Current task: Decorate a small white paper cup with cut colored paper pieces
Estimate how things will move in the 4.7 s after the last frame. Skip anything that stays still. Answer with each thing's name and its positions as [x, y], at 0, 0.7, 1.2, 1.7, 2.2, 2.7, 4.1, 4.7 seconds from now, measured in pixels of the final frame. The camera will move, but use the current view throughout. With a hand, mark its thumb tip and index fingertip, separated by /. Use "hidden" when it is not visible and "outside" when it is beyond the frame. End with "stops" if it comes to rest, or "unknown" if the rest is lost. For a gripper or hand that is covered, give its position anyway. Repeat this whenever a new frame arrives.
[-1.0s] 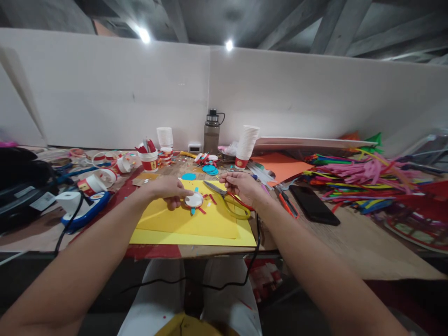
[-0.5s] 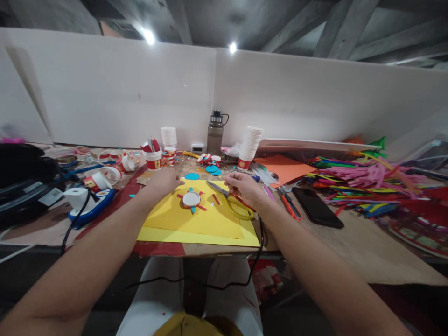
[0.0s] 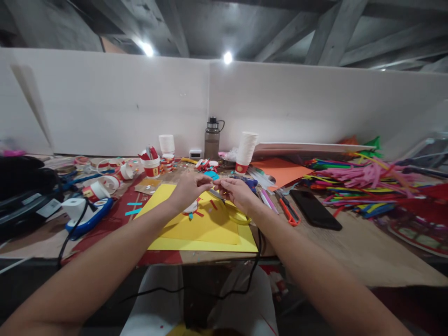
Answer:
left hand: [213, 186]/[215, 184] [216, 178]/[215, 181] [218, 174]/[222, 178] [222, 179]/[230, 179] [216, 175]/[225, 177] [211, 170]/[223, 175] [210, 170]/[218, 174] [188, 194]/[179, 196]
right hand: [217, 182]/[214, 184] [220, 180]/[216, 180] [223, 177]/[221, 176] [230, 176]/[228, 180] [236, 169]/[238, 179] [219, 182]/[223, 186] [234, 170]/[236, 183] [214, 198]/[215, 197]

